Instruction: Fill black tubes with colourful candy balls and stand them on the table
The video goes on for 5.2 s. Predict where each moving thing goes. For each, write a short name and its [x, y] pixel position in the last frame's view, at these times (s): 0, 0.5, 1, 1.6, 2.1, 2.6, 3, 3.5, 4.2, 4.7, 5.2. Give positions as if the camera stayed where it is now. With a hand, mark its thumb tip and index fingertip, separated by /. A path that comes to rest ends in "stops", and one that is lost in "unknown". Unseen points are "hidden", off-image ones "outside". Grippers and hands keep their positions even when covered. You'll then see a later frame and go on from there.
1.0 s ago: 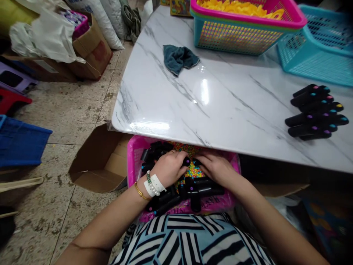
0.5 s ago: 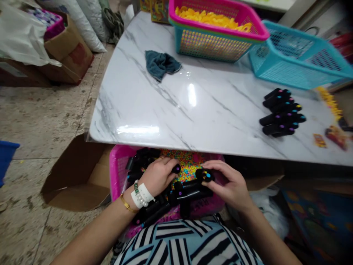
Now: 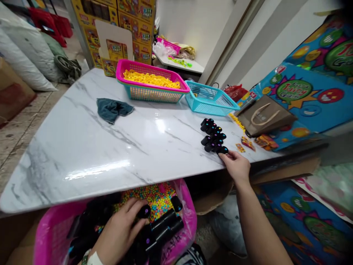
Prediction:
black tube with purple dot: [143, 212] [146, 213] [177, 195] [214, 174] [200, 187] [185, 200] [227, 145] stops
black tube with blue dot: hidden hidden hidden [142, 208] [144, 207] [144, 209] [150, 205] [148, 212] [153, 207] [156, 204] [151, 205]
left hand: [146, 217]/[149, 205] [150, 219]/[150, 206] [130, 206]/[133, 193] [138, 211]/[146, 198] [138, 215]/[145, 202] [140, 215]/[147, 203] [148, 208]/[151, 198] [151, 216]/[155, 205] [138, 212]/[143, 207] [130, 203]/[130, 199] [124, 205]/[124, 194]
right hand: [220, 153]/[225, 153] [186, 198]/[184, 185] [155, 211]/[149, 210] [214, 183]/[218, 172] [155, 217]/[151, 216] [191, 204]/[188, 193] [227, 147]/[231, 142] [159, 219]/[150, 205] [150, 202]/[144, 195] [160, 207]/[156, 201] [160, 201]/[148, 197]

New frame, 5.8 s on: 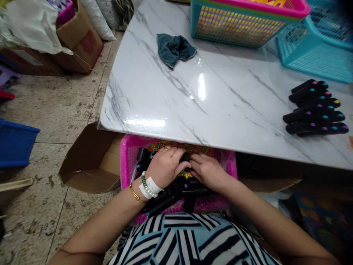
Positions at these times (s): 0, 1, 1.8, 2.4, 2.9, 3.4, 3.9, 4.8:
black tube with blue dot: hidden [251, 162] outside [290, 166] [243, 172] [346, 135] [336, 133] [336, 133]
black tube with green dot: [184, 158] [191, 161] [196, 161] [185, 159] [188, 156] [196, 158] [203, 161] [208, 169]
left hand: [189, 163]/[184, 153] [190, 163]/[195, 157] [194, 165]/[198, 157] [184, 162]/[188, 155] [185, 158]/[190, 151] unknown
right hand: [192, 169]/[190, 168] [248, 168]/[248, 153] [350, 158]/outside [197, 171]/[192, 169] [241, 182]/[240, 167] [336, 139]/[346, 131] [319, 161]/[325, 154] [208, 165]/[201, 161]

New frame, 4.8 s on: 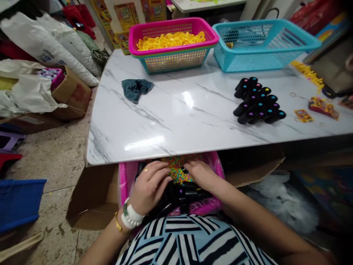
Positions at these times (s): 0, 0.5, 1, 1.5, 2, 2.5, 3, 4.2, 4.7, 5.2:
black tube with blue dot: [276, 116] [276, 116] [276, 116] [276, 116] [276, 116] [276, 116] [276, 116] [264, 102] [271, 111] [264, 105]
black tube with green dot: [187, 177] [186, 185] [178, 185] [171, 179] [202, 150] [231, 95] [236, 84] stops
bunch of black tubes: [256, 101] [256, 101] [256, 101] [256, 101] [256, 101] [256, 101] [256, 101] [251, 90] [251, 92] [249, 90]
pink basket of candy balls and tubes: [172, 183] [173, 186] [167, 188] [209, 150] stops
left hand: [167, 179]/[170, 170] [128, 184]/[119, 168] [124, 177]/[116, 163] [166, 181]/[171, 173] [200, 158]/[203, 142] [224, 106]/[224, 101] [247, 117]/[228, 82] [248, 115]/[231, 78] [247, 113]/[226, 82] [249, 110]/[228, 81]
right hand: [192, 171]/[186, 169] [192, 185]/[186, 174] [186, 179]/[177, 177] [189, 177]/[180, 173] [203, 155]/[201, 144] [256, 134]/[277, 122] [257, 128]/[317, 94] [248, 110]/[281, 69] [264, 122]/[297, 84] [247, 115]/[258, 84]

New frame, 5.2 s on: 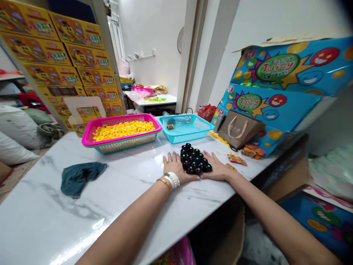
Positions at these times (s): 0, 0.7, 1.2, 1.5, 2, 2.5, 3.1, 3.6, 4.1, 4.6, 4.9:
black tube with blue dot: [207, 169] [202, 163] [198, 159] [197, 159] [199, 162] stops
bunch of black tubes: [194, 159] [187, 153] [184, 149] [184, 150] [186, 153] stops
pink basket of candy balls and tubes: [174, 255] [174, 255] [174, 255] [174, 255] [174, 255] outside outside stops
black tube with blue dot: hidden hidden hidden hidden hidden hidden hidden hidden hidden outside [184, 221]
left hand: [198, 176]/[178, 153] [190, 166]/[172, 148] [184, 159]/[167, 144] [184, 159]/[167, 143] [180, 197]/[165, 165] outside outside outside outside outside outside

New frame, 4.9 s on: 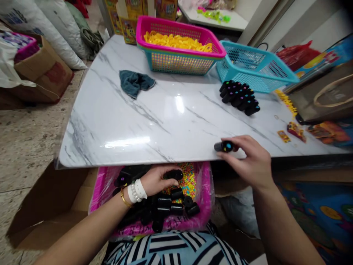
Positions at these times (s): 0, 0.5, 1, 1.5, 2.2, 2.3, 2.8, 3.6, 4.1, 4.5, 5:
black tube with blue dot: [225, 146] [225, 123] stops
black tube with blue dot: [173, 175] [172, 178] [180, 180] [189, 183] [217, 169] [207, 178] [179, 184] [236, 127] stops
black tube with blue dot: hidden hidden hidden [177, 189] [176, 175] [177, 172] [172, 168] [182, 176] [182, 184] [180, 192] [195, 182]
left hand: [178, 183]/[182, 171] [177, 191]/[182, 176] [182, 191]/[176, 178] [174, 195]/[178, 186] [177, 181]/[179, 170] [176, 178]/[177, 168] [173, 174]/[170, 167] [181, 183]/[182, 172] [166, 165]/[172, 156] [160, 161]/[164, 149] [167, 167]/[175, 155]
right hand: [218, 151]/[220, 141] [190, 187]/[180, 177] [184, 181]/[181, 177] [194, 186]/[189, 177] [217, 176]/[214, 163] [208, 182]/[202, 170] [183, 186]/[177, 180] [225, 158]/[231, 142] [187, 188]/[178, 180] [183, 195]/[177, 188] [197, 186]/[191, 176]

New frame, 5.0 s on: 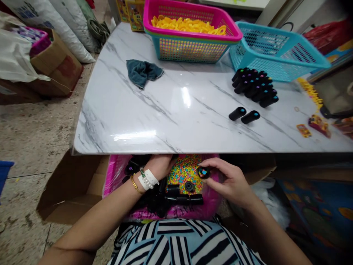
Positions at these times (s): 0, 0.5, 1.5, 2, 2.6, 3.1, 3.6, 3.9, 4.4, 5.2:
black tube with blue dot: [204, 172] [186, 177] [262, 118] stops
black tube with pink dot: hidden hidden [189, 164] [189, 168] [190, 179] [240, 122] stops
black tube with blue dot: hidden hidden hidden hidden [175, 164] [183, 164] [189, 166] [187, 170] [183, 176] [247, 127]
left hand: [175, 157]/[183, 146] [174, 157]/[180, 147] [187, 170]/[193, 159] [172, 165]/[175, 151] [174, 168]/[182, 160] [184, 169]/[188, 159] [185, 172]/[188, 163] [182, 163]/[187, 156] [173, 156]/[176, 147] [153, 154]/[159, 146]
right hand: [205, 177]/[199, 167] [188, 180]/[183, 174] [211, 170]/[212, 154] [191, 171]/[186, 165] [194, 184]/[188, 174] [240, 134]/[241, 137] [191, 171]/[188, 161] [190, 174]/[188, 172] [185, 179]/[179, 172] [246, 134]/[253, 133]

